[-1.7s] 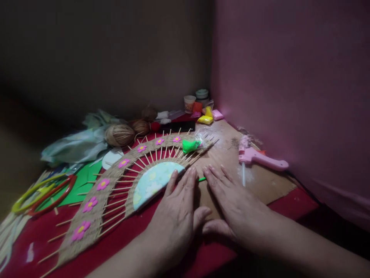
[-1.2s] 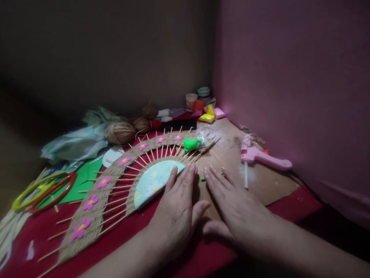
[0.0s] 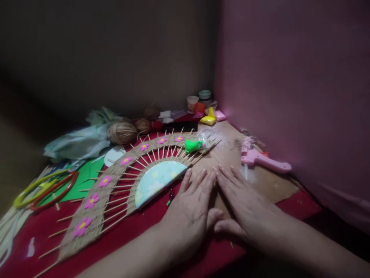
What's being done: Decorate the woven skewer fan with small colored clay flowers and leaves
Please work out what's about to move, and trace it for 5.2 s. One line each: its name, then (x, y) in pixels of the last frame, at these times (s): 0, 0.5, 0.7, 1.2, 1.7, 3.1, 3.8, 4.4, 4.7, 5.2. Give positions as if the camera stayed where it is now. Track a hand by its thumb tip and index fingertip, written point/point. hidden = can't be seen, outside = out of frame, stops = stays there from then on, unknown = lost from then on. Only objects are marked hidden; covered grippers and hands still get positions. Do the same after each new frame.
thin green clay strand: (207, 178) (212, 178) (213, 179) (209, 176) (204, 174) (211, 183) (211, 184) (208, 187) (206, 185) (202, 181)
left hand: (220, 211)/(216, 176) (223, 218)/(218, 180) (226, 222)/(219, 181) (221, 216)/(213, 178) (208, 197)/(206, 168) (222, 220)/(210, 179) (221, 221)/(210, 182) (223, 223)/(208, 181) (232, 243)/(218, 194) (209, 204)/(197, 170)
right hand: (213, 227)/(213, 176) (213, 232)/(213, 180) (214, 236)/(214, 183) (212, 230)/(212, 179) (203, 223)/(202, 169) (215, 231)/(227, 178) (217, 233)/(224, 177) (214, 226)/(218, 174) (220, 241)/(215, 192) (219, 220)/(218, 162)

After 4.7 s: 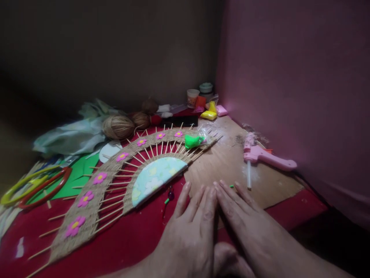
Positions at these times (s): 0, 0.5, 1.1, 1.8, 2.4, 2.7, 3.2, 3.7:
thin green clay strand: (207, 183) (203, 179) (205, 178) (207, 177) (209, 174) (201, 174) (202, 174) (208, 178)
left hand: (234, 244)/(220, 193) (210, 203)/(198, 167) (232, 235)/(218, 189) (213, 209)/(204, 174) (214, 208)/(206, 175) (203, 197)/(198, 165) (210, 202)/(205, 172) (213, 209)/(208, 176)
right hand: (221, 240)/(217, 190) (220, 219)/(221, 159) (217, 245)/(215, 190) (217, 222)/(223, 162) (212, 219)/(217, 167) (204, 224)/(206, 167) (201, 227)/(203, 175) (210, 223)/(212, 174)

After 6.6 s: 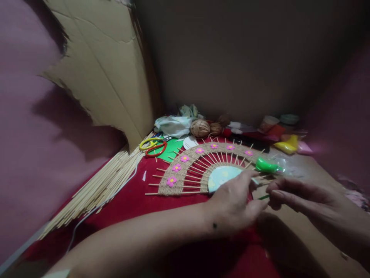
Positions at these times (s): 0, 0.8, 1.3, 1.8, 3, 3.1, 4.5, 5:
thin green clay strand: (264, 197) (210, 186) (204, 160) (195, 151) (191, 151) (190, 151) (193, 148) (193, 148)
left hand: (269, 205)/(263, 176) (207, 192)/(208, 193) (198, 161)/(201, 163) (190, 151)/(193, 154) (188, 154)/(188, 157) (187, 155)/(189, 157) (188, 154)/(192, 155) (187, 154)/(191, 153)

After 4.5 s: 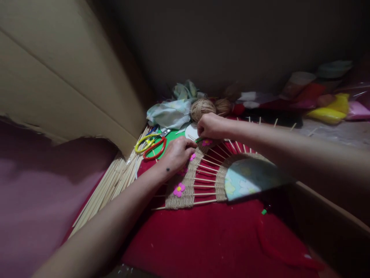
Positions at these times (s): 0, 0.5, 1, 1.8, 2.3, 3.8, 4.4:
right hand: (203, 137)/(199, 138) (204, 136)/(201, 137) (203, 137)/(201, 138) (205, 137)/(203, 137) (209, 134)/(204, 136) (204, 143)/(199, 146) (205, 142)/(202, 145)

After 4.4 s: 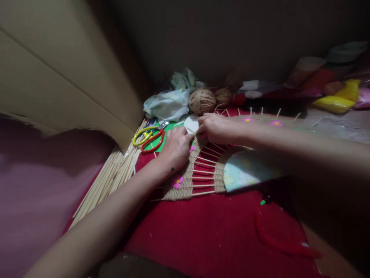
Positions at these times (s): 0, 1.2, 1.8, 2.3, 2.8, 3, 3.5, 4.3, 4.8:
thin green clay strand: (195, 134) (195, 134) (202, 129) (201, 133) (196, 136) (198, 135) (200, 133) stops
left hand: (189, 140)/(194, 140) (187, 139)/(192, 139) (194, 139)/(199, 137) (195, 137)/(204, 134) (185, 142)/(191, 138) (184, 147)/(192, 142) (187, 141)/(193, 137) (185, 144)/(190, 145) (185, 148)/(190, 149)
right hand: (204, 134)/(201, 137) (206, 133)/(201, 137) (212, 128)/(206, 131) (261, 154)/(237, 159) (274, 198)/(249, 196) (276, 202)/(251, 202) (284, 202)/(256, 203) (288, 202)/(259, 205) (287, 202)/(258, 203)

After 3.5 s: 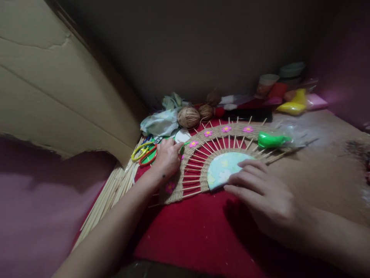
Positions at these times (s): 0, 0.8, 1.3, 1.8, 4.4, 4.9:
left hand: (178, 152)/(184, 148) (176, 155)/(181, 155) (176, 158)/(182, 159) (194, 157)/(203, 152) (251, 182)/(252, 187) (250, 190)/(252, 194)
right hand: (243, 190)/(226, 194) (244, 188)/(228, 195) (243, 189)/(227, 194) (260, 150)/(244, 146) (264, 178)/(265, 187) (263, 186)/(258, 195)

